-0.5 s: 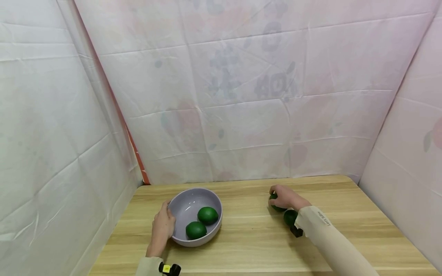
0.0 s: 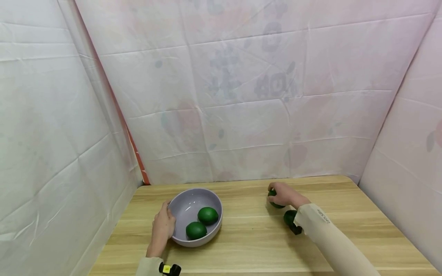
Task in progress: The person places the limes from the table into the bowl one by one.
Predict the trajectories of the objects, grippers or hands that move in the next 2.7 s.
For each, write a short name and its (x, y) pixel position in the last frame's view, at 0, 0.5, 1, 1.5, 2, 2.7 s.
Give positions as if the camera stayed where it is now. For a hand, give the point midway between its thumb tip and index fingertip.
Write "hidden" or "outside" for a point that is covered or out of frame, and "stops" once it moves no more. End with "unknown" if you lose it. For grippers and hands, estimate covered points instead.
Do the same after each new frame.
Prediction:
green lime: (277, 199) (273, 194) (266, 191) (255, 185) (243, 184) (226, 185)
right hand: (276, 198) (272, 194) (265, 190) (254, 185) (242, 183) (225, 184)

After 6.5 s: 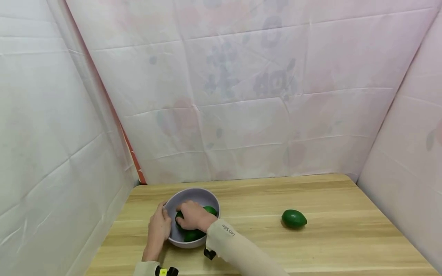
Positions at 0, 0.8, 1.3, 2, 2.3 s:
right hand: (180, 218) (181, 215) (185, 204) (206, 186) (219, 181)

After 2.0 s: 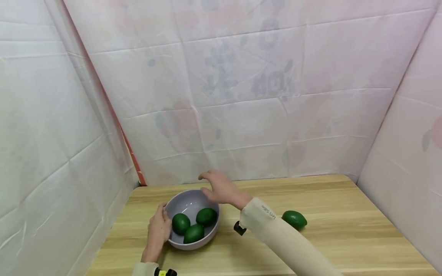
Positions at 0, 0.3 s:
right hand: (205, 186) (218, 182)

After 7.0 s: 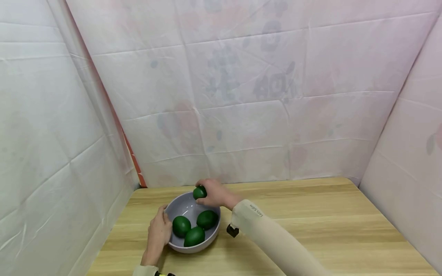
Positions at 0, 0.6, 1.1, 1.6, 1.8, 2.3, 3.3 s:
green lime: (201, 194) (195, 198) (192, 202) (192, 205) (192, 207) (191, 212) (192, 213)
right hand: (201, 196) (195, 199) (192, 202) (193, 204) (193, 207) (195, 209) (196, 195)

